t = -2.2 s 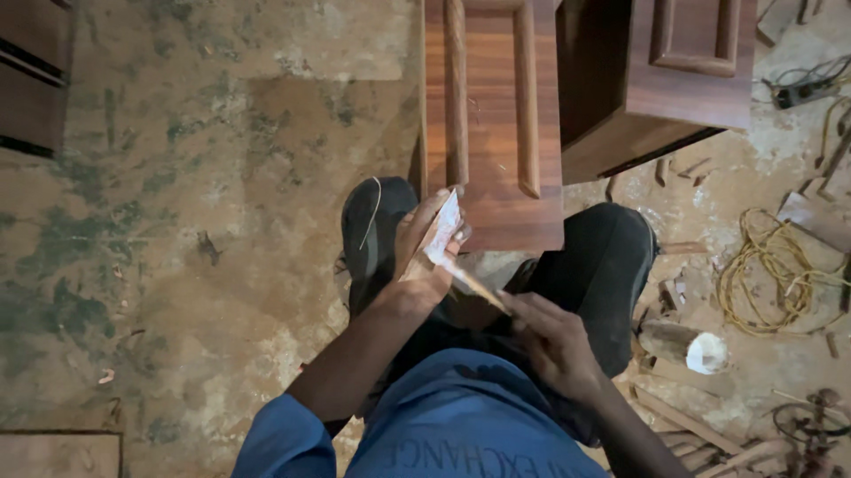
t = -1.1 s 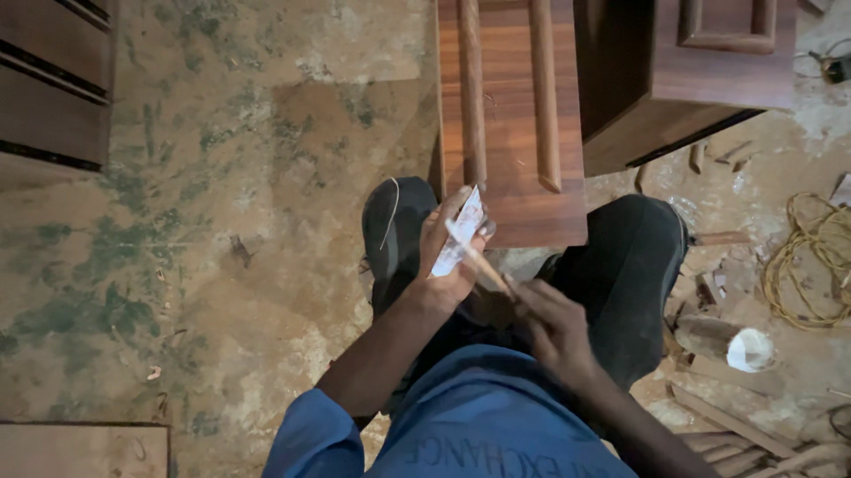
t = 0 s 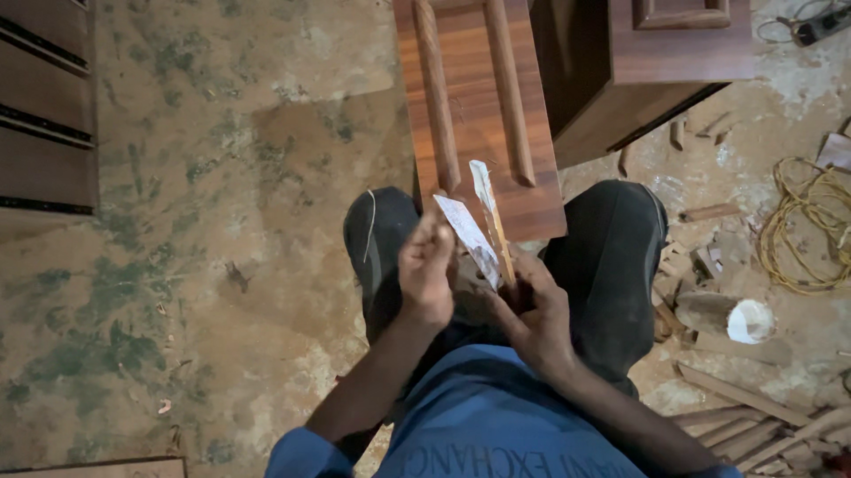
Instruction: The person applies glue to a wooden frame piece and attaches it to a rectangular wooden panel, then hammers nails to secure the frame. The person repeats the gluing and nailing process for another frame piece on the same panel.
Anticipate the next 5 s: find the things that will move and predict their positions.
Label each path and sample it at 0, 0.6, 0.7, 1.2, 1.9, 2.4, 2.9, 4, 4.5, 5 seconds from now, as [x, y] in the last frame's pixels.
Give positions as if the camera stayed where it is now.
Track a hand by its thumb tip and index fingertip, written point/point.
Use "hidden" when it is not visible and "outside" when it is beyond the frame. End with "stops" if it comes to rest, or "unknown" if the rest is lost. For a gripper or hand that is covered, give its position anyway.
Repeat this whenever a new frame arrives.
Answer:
short mitred wooden trim piece: [468, 239] [448, 257] [442, 263] [427, 263] [432, 268] [432, 272] [435, 270] [468, 285] [459, 278] [417, 241]
flat wooden glue stick: [493, 223] [483, 265] [472, 269] [491, 282] [490, 266] [487, 278] [493, 288] [510, 232] [557, 281] [529, 271]
left hand: [445, 232]/[450, 207] [441, 266]/[450, 241] [446, 267]/[449, 240] [419, 266]/[430, 236] [424, 273]/[437, 240] [426, 273]/[439, 243] [423, 271]/[440, 241] [463, 300]/[473, 271] [462, 298]/[473, 266] [406, 252]/[411, 217]
right hand: [485, 295]/[500, 251] [508, 311]/[496, 281] [502, 315]/[494, 284] [554, 311]/[528, 285] [543, 300]/[525, 273] [542, 298]/[528, 274] [549, 312]/[521, 289] [515, 282]/[494, 267] [516, 284]/[493, 269] [480, 318]/[479, 250]

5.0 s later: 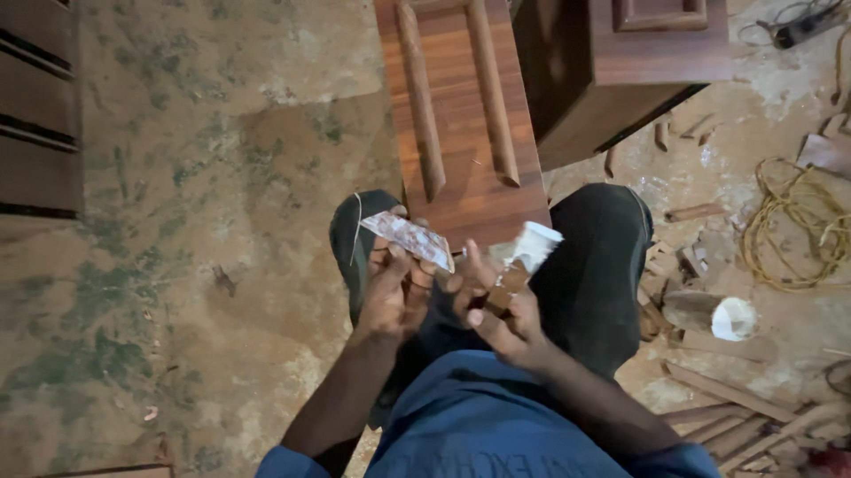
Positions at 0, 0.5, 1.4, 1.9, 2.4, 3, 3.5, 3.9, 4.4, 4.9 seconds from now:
short mitred wooden trim piece: [408, 239] [405, 237] [392, 228] [378, 228] [386, 234] [394, 235] [398, 232] [380, 233] [351, 227] [478, 227]
flat wooden glue stick: [519, 268] [453, 346] [436, 253] [468, 268] [455, 270] [455, 239] [442, 288] [710, 257] [719, 312] [726, 358]
left hand: [396, 249]/[402, 214] [393, 246]/[403, 217] [378, 242]/[389, 208] [362, 241]/[367, 204] [366, 245]/[378, 211] [373, 244]/[383, 211] [380, 239]/[386, 209] [375, 243]/[371, 222] [389, 229]/[388, 215] [473, 242]/[471, 222]
right hand: [470, 315]/[469, 247] [477, 324]/[462, 273] [462, 305]/[459, 268] [501, 310]/[490, 288] [494, 306]/[488, 274] [503, 294]/[496, 254] [505, 330]/[484, 299] [730, 299]/[741, 294] [721, 362]/[722, 359] [726, 356]/[747, 367]

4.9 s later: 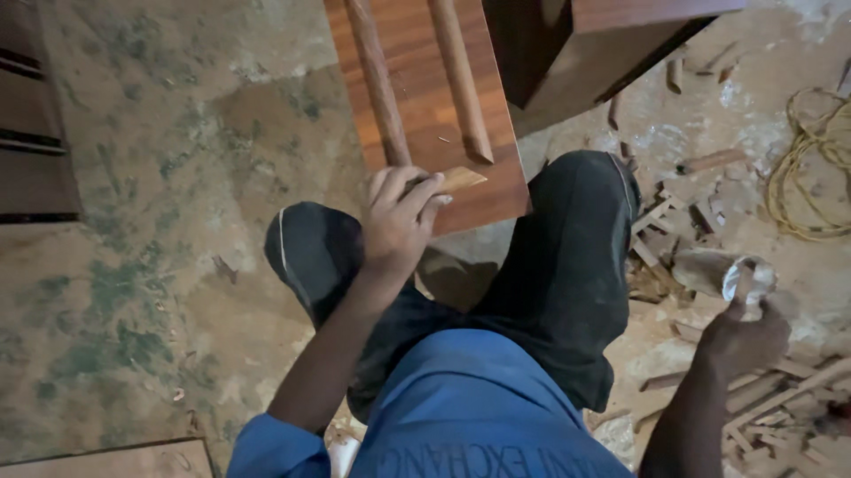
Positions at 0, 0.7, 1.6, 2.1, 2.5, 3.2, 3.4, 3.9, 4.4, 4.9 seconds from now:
flat wooden glue stick: [743, 288] [741, 329] stops
left hand: [444, 198]/[439, 177] [446, 191]/[440, 174] [427, 185]/[411, 162] [404, 186]/[403, 178] [404, 185]/[401, 175] [406, 180]/[396, 176] [406, 181]/[401, 172] [400, 185]/[395, 180] [396, 177]/[393, 177] [412, 190]/[404, 173]
right hand: [739, 292]/[762, 302] [478, 183]/[473, 170] [485, 172]/[474, 165] [487, 169]/[474, 161] [483, 169]/[474, 160] [486, 162]/[482, 161] [480, 161]/[478, 158] [482, 165]/[481, 164] [478, 159]/[477, 158] [493, 168]/[493, 152]

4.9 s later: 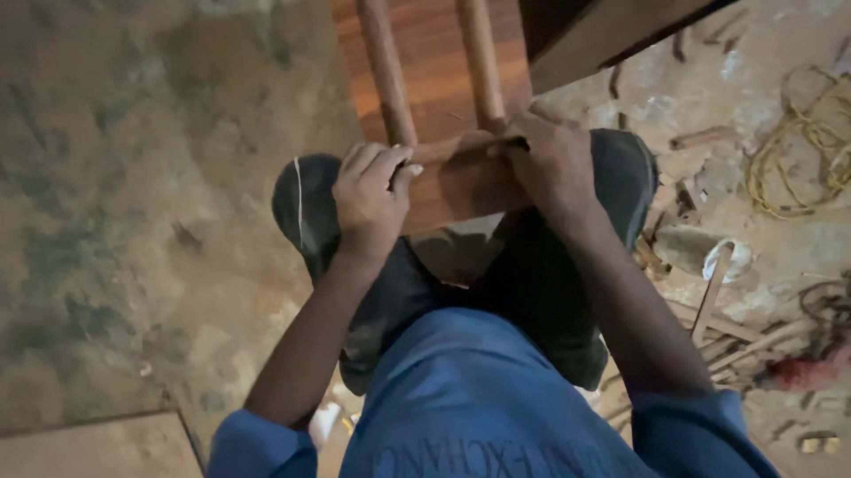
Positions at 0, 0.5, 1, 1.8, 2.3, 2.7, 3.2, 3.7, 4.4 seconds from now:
short mitred wooden trim piece: [451, 147] [466, 146] [466, 146] [481, 160] [479, 166] [474, 164] [463, 164] [464, 161] [456, 156]
hammer with wooden handle: hidden hidden [581, 251] [615, 233] [645, 234] [567, 217] [555, 215] [555, 209] [573, 220]
small metal nail: [455, 114] hidden hidden hidden [478, 157] [481, 160] [476, 162] [476, 158] hidden
left hand: [413, 167]/[405, 149] [408, 169]/[398, 166] [459, 120]/[469, 109] [466, 160]/[469, 152] [473, 159]/[464, 144] [477, 164]/[469, 149] [471, 161]/[467, 157] [469, 162]/[465, 156] [451, 174]/[443, 160]
right hand: [502, 143]/[504, 125] [651, 240]/[660, 212] [605, 288]/[613, 309] [588, 287]/[603, 274] [640, 317]/[642, 306] [605, 303]/[616, 273] [597, 303]/[609, 262] [596, 304]/[605, 262] [608, 296]/[617, 258]

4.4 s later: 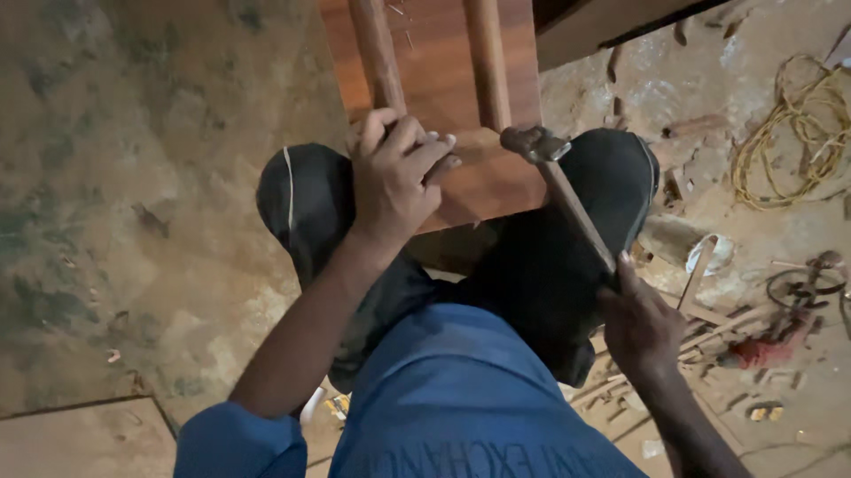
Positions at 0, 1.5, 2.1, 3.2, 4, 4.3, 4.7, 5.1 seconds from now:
short mitred wooden trim piece: [465, 139] [464, 136] [447, 144] stops
hammer with wooden handle: [574, 212] [584, 209] [601, 190] [542, 183] [528, 201] [523, 201] stops
small metal nail: [408, 40] [408, 40] [408, 40] [398, 132] [423, 145] [425, 148] stops
left hand: [457, 159]/[450, 143] [458, 141]/[447, 140] [426, 99]/[429, 89] [393, 129]/[393, 119] [415, 146]/[395, 120] [418, 145]/[401, 125] [422, 148]/[399, 126] [419, 150]/[399, 135]
right hand: [608, 292]/[622, 254] [620, 277]/[627, 244] [608, 288]/[627, 250] [579, 280]/[591, 238] [576, 292]/[578, 246] [569, 290]/[577, 245] [578, 289]/[579, 252] [581, 287]/[575, 251]

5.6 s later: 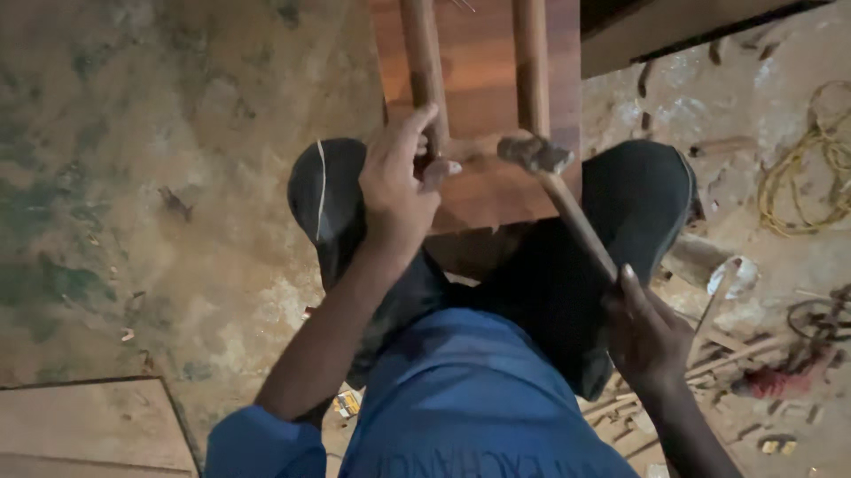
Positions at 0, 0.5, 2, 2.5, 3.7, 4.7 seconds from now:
hammer with wooden handle: [574, 219] [557, 217] [570, 204] [634, 187] [654, 217] [625, 212]
left hand: [458, 161]/[433, 107] [453, 151]/[427, 97] [434, 141]/[429, 105] outside outside outside
right hand: [617, 302]/[626, 266] [613, 289]/[614, 249] [610, 297]/[619, 257] [624, 289]/[651, 248] [626, 297]/[663, 258] [616, 289]/[645, 256]

